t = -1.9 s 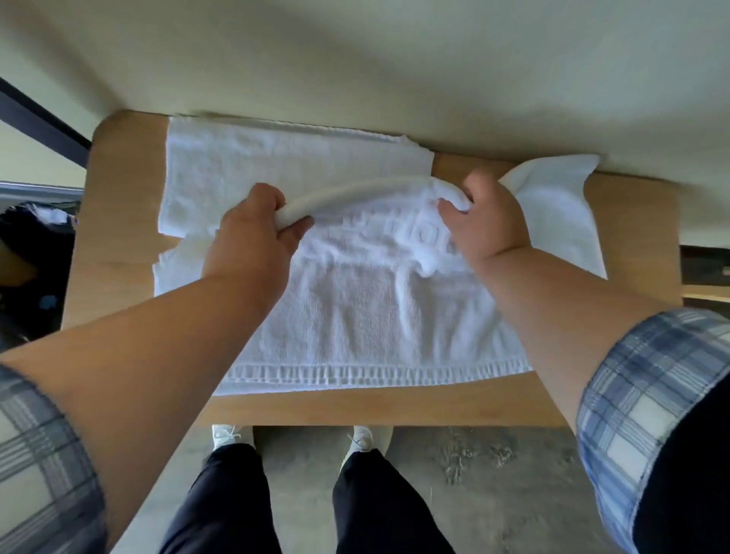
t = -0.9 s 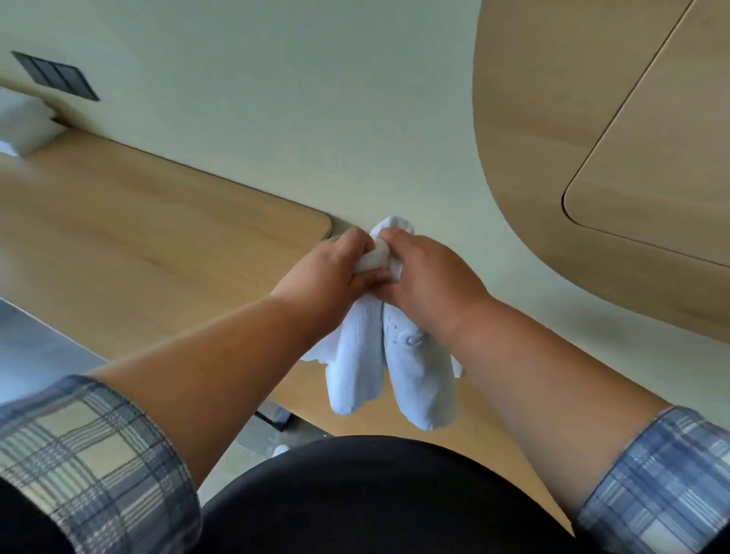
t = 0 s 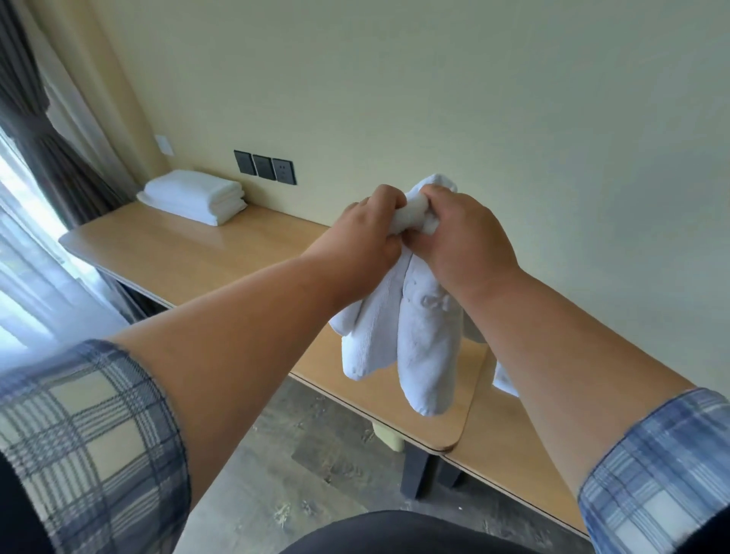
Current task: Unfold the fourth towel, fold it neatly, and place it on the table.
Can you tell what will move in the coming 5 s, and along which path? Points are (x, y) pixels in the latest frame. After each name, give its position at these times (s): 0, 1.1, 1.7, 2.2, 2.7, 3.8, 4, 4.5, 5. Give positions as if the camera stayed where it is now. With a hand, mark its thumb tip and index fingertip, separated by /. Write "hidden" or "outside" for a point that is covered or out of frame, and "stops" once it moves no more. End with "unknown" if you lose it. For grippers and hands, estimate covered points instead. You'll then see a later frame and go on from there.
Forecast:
white towel with embossed hotel logo: (405, 308) (217, 258) (234, 264) (246, 272) (251, 267) (312, 268) stops
left hand: (384, 235)/(397, 211) (198, 211)/(205, 199) (230, 252)/(235, 228) (245, 270)/(255, 253) (287, 303)/(300, 295) (359, 332)/(378, 317) (358, 335)/(376, 310) (356, 332)/(372, 313) (357, 327)/(370, 313)
right hand: (404, 228)/(422, 220) (206, 204)/(218, 206) (230, 282)/(254, 259) (242, 291)/(266, 295) (304, 298)/(321, 302) (376, 323)/(383, 333) (380, 319)/(384, 323) (406, 313)/(405, 313) (409, 315)/(409, 321)

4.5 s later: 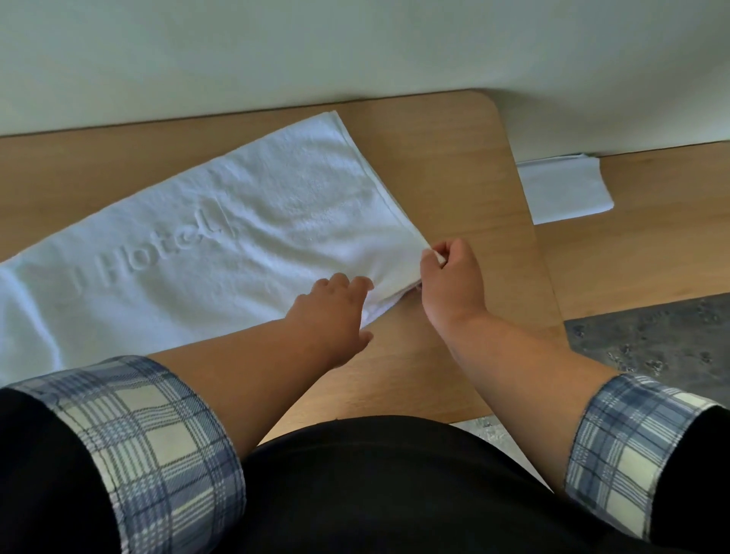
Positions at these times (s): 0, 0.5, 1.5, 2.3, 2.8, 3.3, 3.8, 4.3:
white towel with embossed hotel logo: (205, 268) (198, 266) (202, 281) (186, 295) (186, 299) (146, 312) (52, 345) (64, 288)
left hand: (373, 329)/(369, 277) (369, 320)/(360, 276) (326, 308)/(348, 283) (329, 328)/(347, 293) (273, 353)/(275, 303) (16, 396)/outside outside outside
right hand: (430, 251)/(429, 252) (421, 243)/(429, 254) (328, 161)/(334, 130) (286, 186)/(290, 150) (243, 267)/(237, 235) (27, 381)/(15, 335) outside outside

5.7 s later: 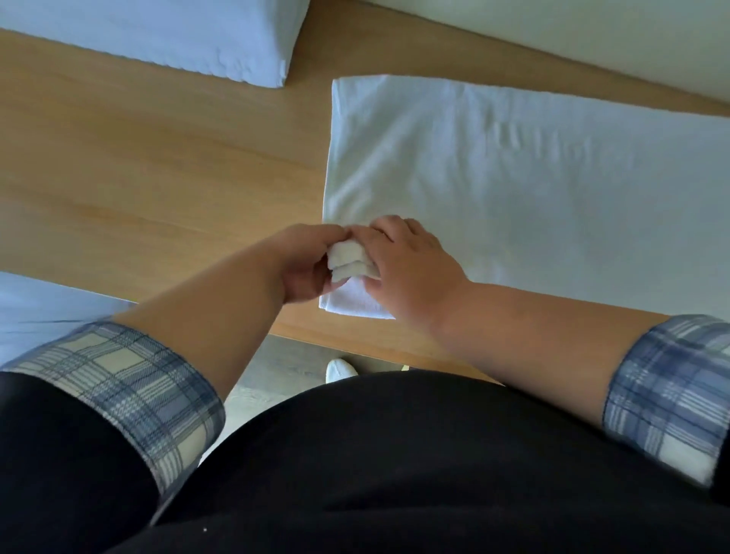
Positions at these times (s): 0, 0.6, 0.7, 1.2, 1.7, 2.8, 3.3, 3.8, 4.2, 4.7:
white towel with embossed hotel logo: (542, 211) (520, 210) (518, 212) (532, 216) (552, 221) (560, 224) (579, 222) (615, 220) (644, 213) (663, 215)
left hand: (350, 236)/(362, 243) (348, 100)/(340, 72) (340, 104)/(328, 57) (342, 112)/(334, 57) (419, 320)/(424, 282) (477, 268)/(485, 239) (637, 285)/(627, 227) outside/(715, 226) outside outside/(728, 144)
right hand: (362, 278)/(351, 227) (345, 271)/(318, 251) (349, 274)/(320, 252) (357, 302)/(328, 291) (451, 318)/(458, 283) (555, 311)/(548, 296) (682, 342)/(672, 306) outside outside outside

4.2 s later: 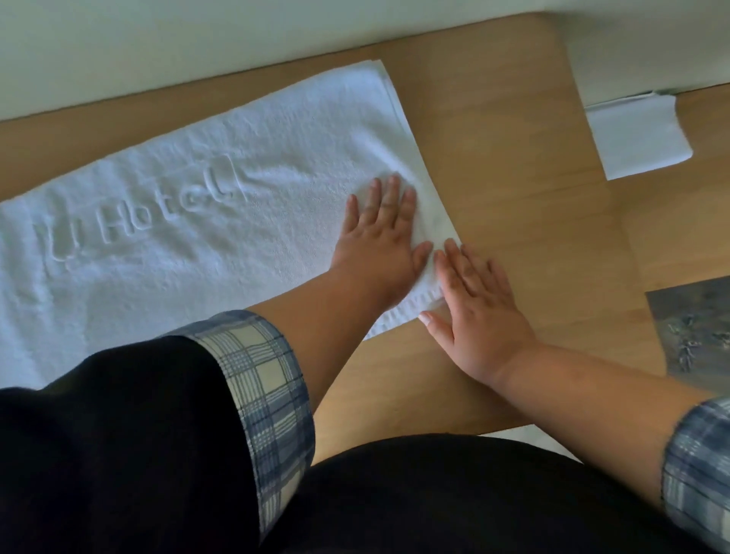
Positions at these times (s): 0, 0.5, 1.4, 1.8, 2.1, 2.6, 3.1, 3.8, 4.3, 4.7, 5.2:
white towel with embossed hotel logo: (182, 263) (225, 246) (180, 271) (145, 287) (97, 304) (78, 314) (121, 284) (179, 261) (150, 253) (126, 283) (66, 325)
left hand: (428, 237)/(403, 184) (359, 143)/(330, 104) (258, 279)/(236, 232) (79, 350)/(59, 307) outside outside (105, 295)/(89, 242) (420, 254)/(415, 201) (436, 180)/(377, 181) (352, 232)/(362, 225) (186, 301)/(162, 208)
right hand: (423, 309)/(441, 256) (425, 305)/(445, 255) (285, 272)/(291, 213) (91, 353)/(81, 302) (30, 373)/(31, 319) outside (181, 328)/(200, 275) (443, 250)/(471, 222) (403, 247)/(424, 235) (351, 125)/(396, 143) (150, 83)/(160, 80)

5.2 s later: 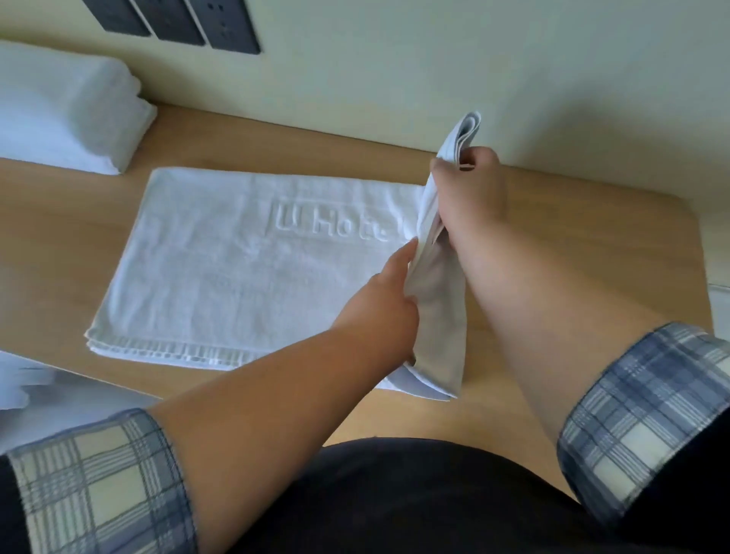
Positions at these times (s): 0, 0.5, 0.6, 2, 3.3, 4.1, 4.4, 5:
white towel with embossed hotel logo: (314, 274) (163, 270) (140, 262) (286, 260) (292, 246) (296, 255) (298, 256) (303, 263)
left hand: (406, 293)/(421, 232) (147, 296)/(154, 231) (102, 291)/(103, 232) (243, 293)/(252, 246) (273, 244)/(260, 195) (300, 284)/(292, 247) stops
right hand: (441, 160)/(447, 160) (182, 122)/(187, 130) (138, 128)/(142, 131) (317, 295)/(346, 269) (300, 285)/(320, 248) (313, 278)/(320, 248) (312, 279)/(318, 248) (347, 184)/(372, 161)

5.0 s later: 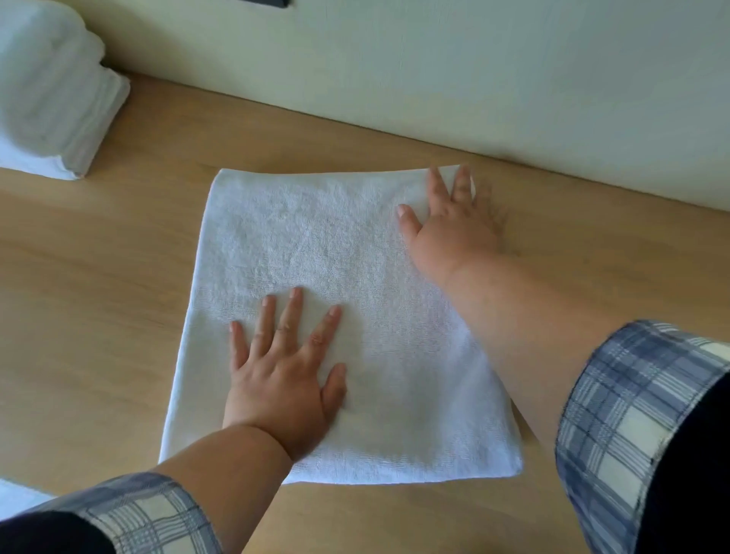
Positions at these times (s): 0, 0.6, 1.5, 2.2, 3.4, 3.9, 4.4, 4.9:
white towel with embossed hotel logo: (342, 320) (333, 314) (300, 362) (211, 461) (306, 307) (291, 309) (293, 304) (292, 296)
left hand: (338, 362)/(333, 307) (338, 362)/(329, 303) (140, 443)/(208, 379) (49, 475)/(108, 431) (182, 196)/(183, 191) (283, 298)/(305, 232) (299, 307)/(304, 225) (304, 300)/(298, 218)
right hand: (403, 207)/(434, 172) (425, 367)/(460, 311) (448, 504)/(429, 457) outside (456, 273)/(487, 273) (321, 317)/(344, 262) (311, 311)/(345, 246) (314, 305)/(360, 244)

